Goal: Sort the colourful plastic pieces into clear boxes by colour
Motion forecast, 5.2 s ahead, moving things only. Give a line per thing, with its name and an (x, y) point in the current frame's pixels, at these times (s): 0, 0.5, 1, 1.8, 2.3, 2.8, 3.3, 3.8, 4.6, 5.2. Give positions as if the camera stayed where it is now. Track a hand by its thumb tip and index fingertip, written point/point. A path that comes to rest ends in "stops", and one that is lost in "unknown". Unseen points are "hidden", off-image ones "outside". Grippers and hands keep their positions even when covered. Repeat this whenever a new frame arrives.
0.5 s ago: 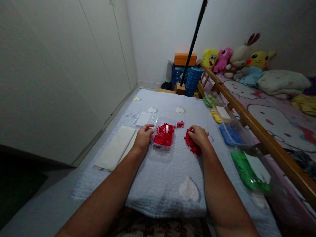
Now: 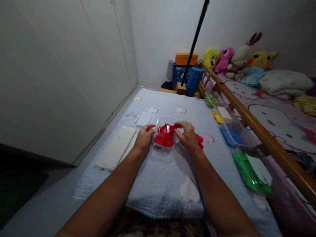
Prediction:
red plastic building piece: (173, 128) (172, 129) (167, 135) hidden hidden hidden hidden hidden hidden hidden
small red plastic piece: hidden hidden hidden (189, 132) (186, 129) (172, 126) hidden hidden hidden hidden
red plastic stick piece: (181, 125) (181, 125) (181, 125) (181, 125) (181, 125) (181, 125) (181, 125) (180, 126) (175, 122) hidden
right hand: (176, 129)/(173, 127) (175, 129)/(172, 124) (168, 139)/(164, 137) (190, 130)/(189, 129) (187, 130)/(186, 125) (174, 127)/(172, 127) (190, 124)/(187, 122) (183, 128)/(180, 125) (178, 125)/(174, 124) (189, 125)/(184, 122)

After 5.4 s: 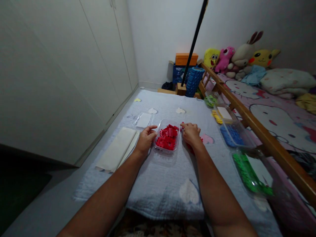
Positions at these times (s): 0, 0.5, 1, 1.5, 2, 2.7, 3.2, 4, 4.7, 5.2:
red plastic stick piece: (182, 126) (184, 122) (171, 127) (174, 126) hidden hidden hidden hidden hidden hidden
red plastic stick piece: hidden hidden hidden hidden (182, 129) (181, 121) (170, 126) hidden hidden hidden
red plastic building piece: hidden hidden hidden hidden hidden hidden hidden (198, 140) (195, 133) (181, 128)
right hand: (184, 130)/(179, 126) (187, 126)/(183, 124) (173, 127)/(171, 128) (175, 124)/(171, 124) (182, 130)/(180, 127) (186, 125)/(183, 123) (173, 128)/(169, 126) (198, 146)/(196, 143) (193, 136)/(192, 134) (181, 132)/(178, 129)

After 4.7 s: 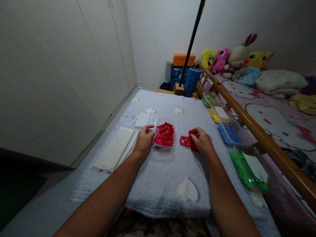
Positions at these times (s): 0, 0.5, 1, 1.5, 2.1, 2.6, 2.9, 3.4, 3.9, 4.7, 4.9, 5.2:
red plastic building piece: (193, 132) (179, 127) (167, 125) hidden hidden hidden hidden hidden hidden hidden hidden hidden
red plastic building piece: hidden hidden hidden (192, 135) (192, 132) (165, 127) (165, 125) hidden hidden hidden hidden hidden
red plastic building piece: hidden hidden hidden hidden hidden hidden hidden (188, 139) (187, 138) (168, 125) (169, 124) hidden
right hand: (191, 135)/(190, 133) (179, 130)/(177, 127) (166, 124)/(166, 121) (190, 133)/(191, 128) (189, 132)/(189, 130) (165, 130)/(163, 129) (167, 126)/(163, 124) (187, 133)/(186, 131) (187, 141)/(185, 141) (171, 126)/(170, 125) (172, 124)/(169, 122) (187, 129)/(185, 127)

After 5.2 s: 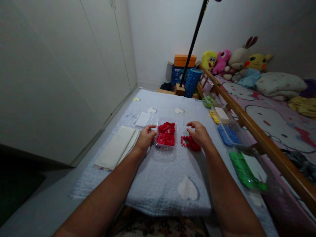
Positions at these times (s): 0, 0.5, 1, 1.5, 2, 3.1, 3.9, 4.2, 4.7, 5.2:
red toothed plastic frame pieces: (185, 141) (186, 139) (185, 132) (170, 134) (169, 135) hidden hidden hidden hidden hidden
red plastic building piece: hidden hidden hidden (195, 143) (195, 143) (193, 143) (175, 131) hidden hidden hidden
right hand: (187, 129)/(185, 127) (187, 144)/(186, 137) (181, 136)/(181, 128) (167, 138)/(167, 131) (169, 137)/(167, 133) (192, 148)/(195, 147) (176, 133)/(173, 128) (187, 130)/(185, 128) (193, 136)/(194, 135) (187, 140)/(186, 140)

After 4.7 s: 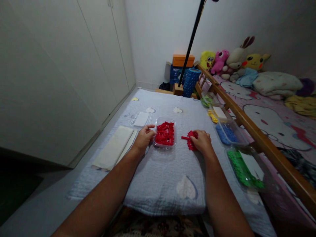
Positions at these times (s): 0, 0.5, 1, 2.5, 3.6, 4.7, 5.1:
red plastic stick piece: (185, 138) (184, 139) (174, 124) hidden hidden hidden hidden
red toothed plastic square tile: (192, 135) hidden hidden (192, 135) (171, 128) stops
right hand: (192, 136)/(192, 134) (186, 139)/(185, 139) (176, 127)/(175, 127) (190, 137)/(192, 134) (169, 131)/(167, 126) (168, 136)/(165, 132) (187, 132)/(185, 129)

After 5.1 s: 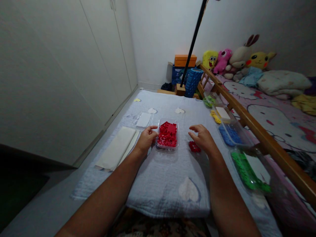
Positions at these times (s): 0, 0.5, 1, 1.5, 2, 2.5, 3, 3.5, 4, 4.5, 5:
red toothed plastic square frame: (195, 147) (191, 144) (191, 141) (171, 134) (165, 136) (163, 134) (166, 135) hidden hidden hidden hidden
left hand: (160, 133)/(158, 128) (160, 133)/(158, 128) (160, 134)/(158, 128) (160, 134)/(157, 128) (160, 134)/(157, 128) (160, 134)/(157, 128) (160, 134)/(158, 128) (160, 133)/(158, 128) (164, 129)/(161, 128) (161, 135)/(162, 130) (150, 129)/(146, 124)
right hand: (189, 133)/(188, 130) (188, 148)/(189, 143) (191, 136)/(194, 138) (175, 130)/(173, 133) (168, 138)/(165, 139) (167, 139)/(165, 140) (170, 136)/(168, 131) (173, 134)/(171, 130) (182, 129)/(184, 124) (183, 129)/(184, 126) (182, 131)/(182, 127)

